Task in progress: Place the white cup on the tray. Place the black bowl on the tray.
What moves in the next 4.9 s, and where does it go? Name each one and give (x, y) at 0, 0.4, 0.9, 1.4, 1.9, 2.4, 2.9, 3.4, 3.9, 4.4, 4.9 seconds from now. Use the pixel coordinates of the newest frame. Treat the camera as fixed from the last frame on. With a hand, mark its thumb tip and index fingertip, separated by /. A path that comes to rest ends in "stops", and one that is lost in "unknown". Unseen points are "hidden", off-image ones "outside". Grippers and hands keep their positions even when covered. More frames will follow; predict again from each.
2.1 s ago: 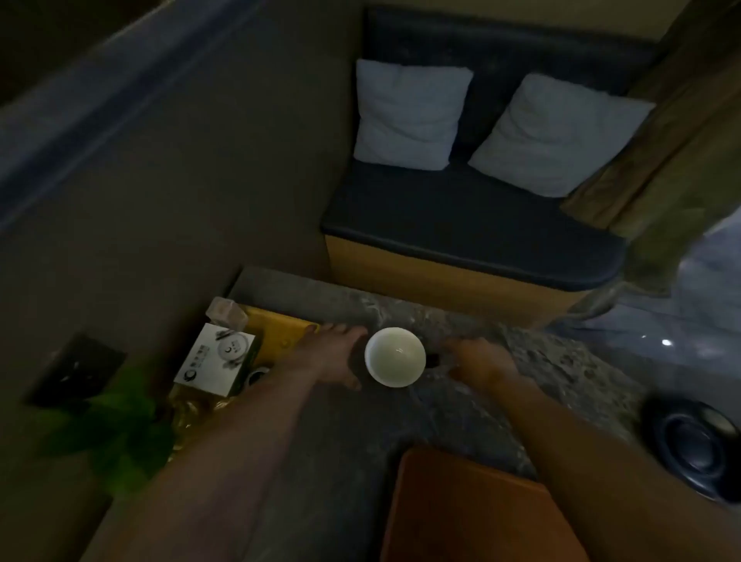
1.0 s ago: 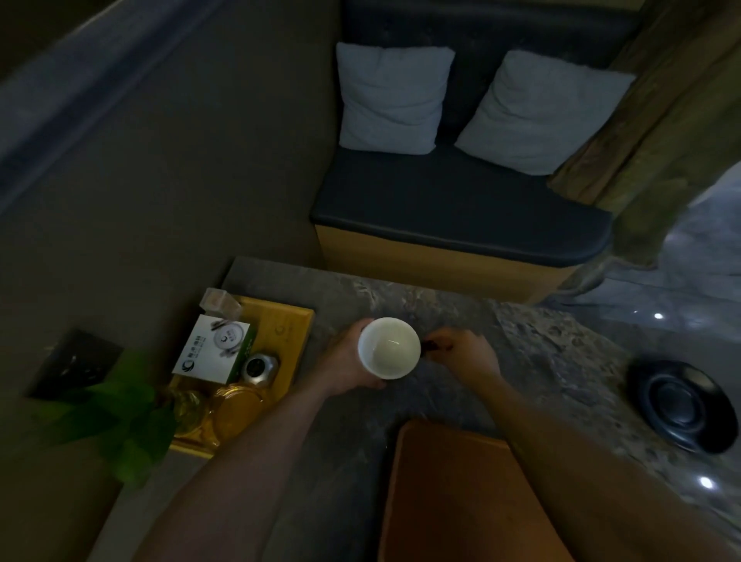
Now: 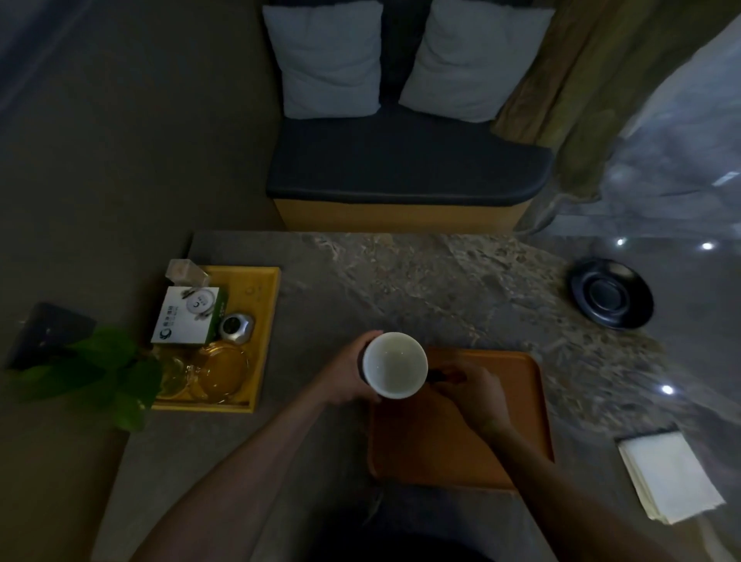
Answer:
left hand: (382, 402)/(382, 338) (380, 400)/(387, 339) (376, 394)/(385, 331) (375, 402)/(358, 351) (422, 486)/(418, 453) (538, 516)/(527, 466) (544, 443)/(536, 406) (537, 359)/(529, 338) (547, 324)/(539, 293) (591, 325)/(565, 266) (604, 328)/(568, 267)
right hand: (434, 388)/(431, 374) (433, 393)/(432, 382) (435, 397)/(433, 385) (440, 400)/(441, 386) (558, 488)/(555, 469) outside/(708, 545) (721, 509)/(706, 485) (679, 417)/(668, 398) (660, 340)/(664, 300) (633, 333)/(651, 276) (631, 336)/(648, 277)

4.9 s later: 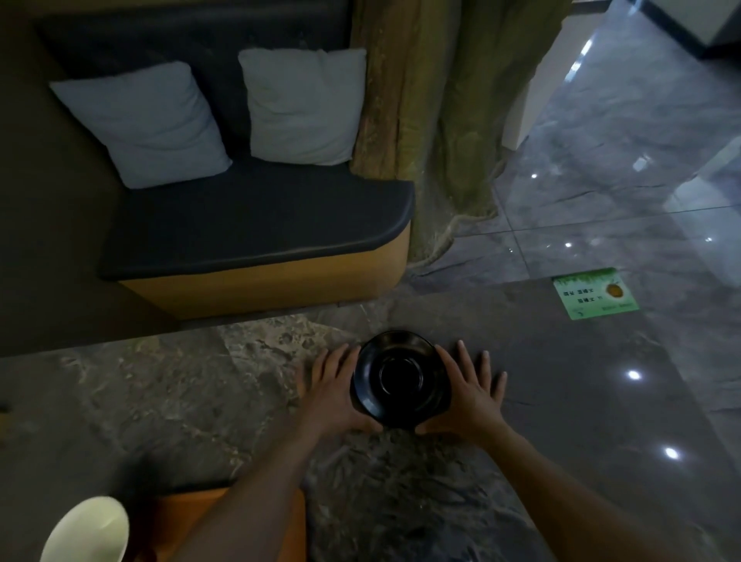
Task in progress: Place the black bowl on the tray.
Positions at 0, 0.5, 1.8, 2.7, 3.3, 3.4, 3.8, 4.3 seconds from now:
shallow black bowl: (399, 378) (394, 406) outside outside outside outside stops
left hand: (385, 424)/(355, 345) (380, 461)/(345, 370) outside outside outside outside outside outside
right hand: (414, 431)/(439, 345) (413, 466)/(433, 368) outside outside outside/(270, 546) outside/(276, 541) outside/(278, 544) outside

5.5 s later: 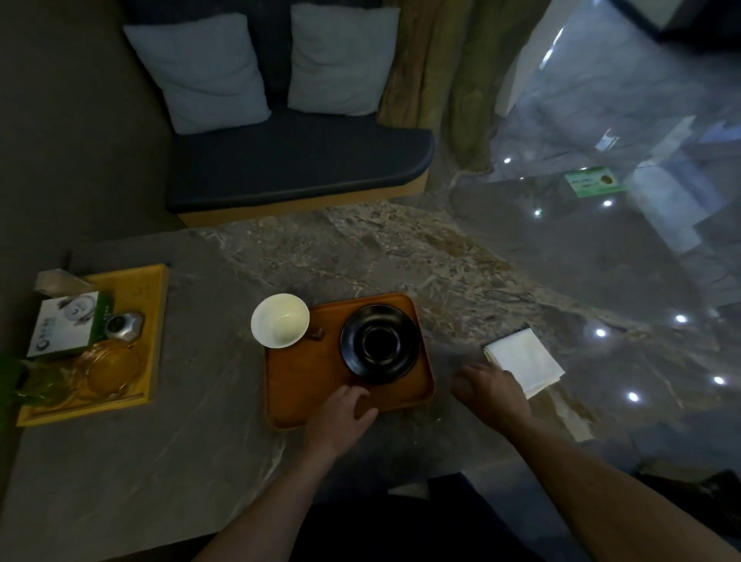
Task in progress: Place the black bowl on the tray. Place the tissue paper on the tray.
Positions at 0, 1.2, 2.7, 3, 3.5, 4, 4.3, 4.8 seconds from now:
folded white tissue paper: (524, 362) (525, 365) (515, 360) (464, 378) (344, 400) (304, 410) (297, 399) (304, 389)
left hand: (379, 407)/(371, 392) (510, 366)/(483, 340) (504, 356)/(482, 345) (437, 370)/(424, 359) (311, 385)/(306, 376) (274, 391)/(272, 382) (278, 396)/(265, 371) (292, 403)/(268, 362)
right hand: (456, 384)/(456, 374) (553, 367)/(521, 323) (527, 337)/(524, 316) (475, 354)/(475, 337) (368, 376)/(371, 355) (332, 394)/(332, 371) (320, 407)/(323, 368) (324, 402)/(333, 356)

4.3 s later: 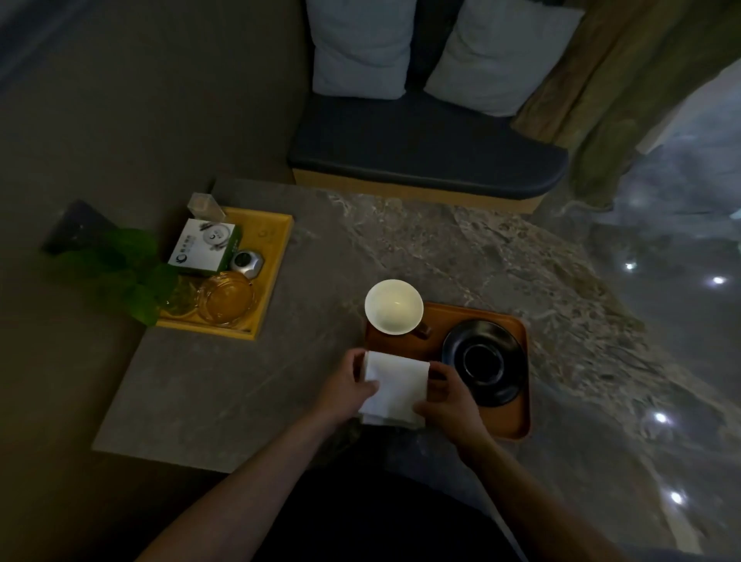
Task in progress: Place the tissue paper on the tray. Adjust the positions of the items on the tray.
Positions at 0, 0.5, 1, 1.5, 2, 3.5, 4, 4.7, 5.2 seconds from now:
left hand: (377, 381)/(367, 350) (383, 390)/(369, 342) (384, 396)/(373, 349) (371, 407)/(377, 364) (371, 406)/(377, 362) (373, 405)/(377, 366) (378, 395)/(378, 370) (363, 334)/(378, 293) (365, 328)/(391, 271)
right hand: (415, 406)/(425, 369) (413, 400)/(431, 357) (406, 405)/(419, 360) (409, 413)/(412, 357) (408, 406)/(411, 352) (409, 412)/(414, 363) (435, 409)/(436, 379) (422, 341)/(427, 305) (392, 337)/(418, 287)

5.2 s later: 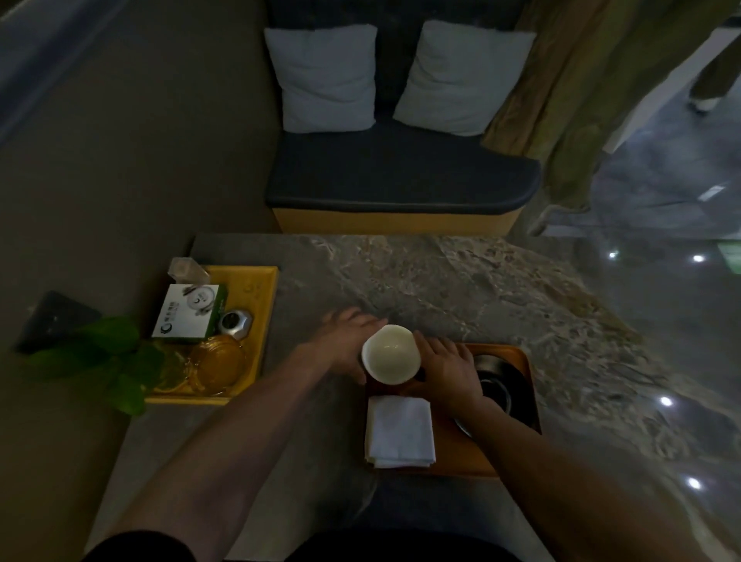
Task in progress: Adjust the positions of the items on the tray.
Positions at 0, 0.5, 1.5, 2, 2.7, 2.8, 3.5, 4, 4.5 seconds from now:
left hand: (365, 381)/(385, 316) (380, 386)/(381, 324) (391, 395)/(385, 330) (392, 395)/(385, 331) (394, 395)/(385, 330) (395, 396)/(381, 328) (450, 449)/(421, 408) (483, 448)/(438, 384) (484, 444)/(442, 376)
right hand: (394, 388)/(413, 330) (397, 384)/(411, 326) (444, 361)/(429, 350) (447, 359)/(431, 349) (446, 363)/(435, 350) (441, 368)/(438, 350) (513, 444)/(525, 381) (527, 447)/(534, 374) (515, 436)/(525, 367)

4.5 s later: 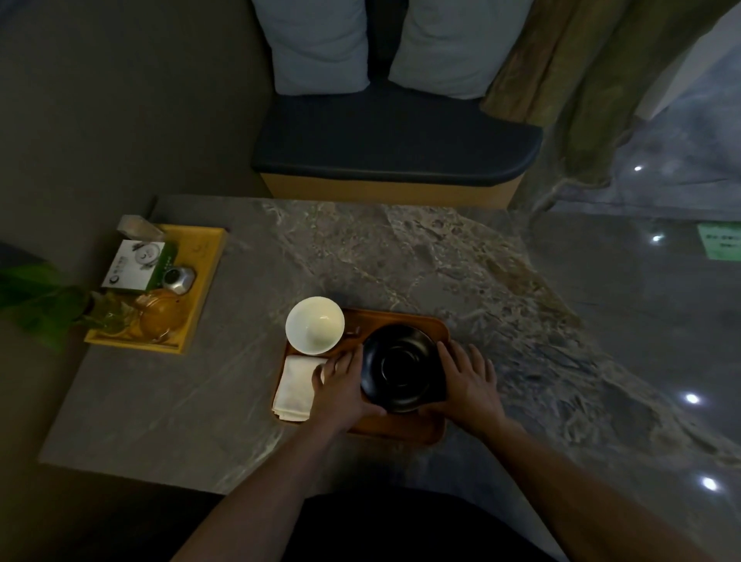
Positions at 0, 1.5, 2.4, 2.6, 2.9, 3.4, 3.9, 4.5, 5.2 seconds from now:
left hand: (385, 409)/(358, 342) (370, 413)/(353, 346) (368, 414)/(348, 349) (343, 418)/(330, 360) (292, 426)/(294, 374) (274, 413)/(292, 364) (281, 410)/(296, 365) stops
right hand: (414, 405)/(442, 340) (404, 416)/(437, 356) (405, 413)/(438, 353) (402, 410)/(440, 357) (371, 428)/(390, 378) (316, 418)/(328, 365) (317, 415)/(328, 362) stops

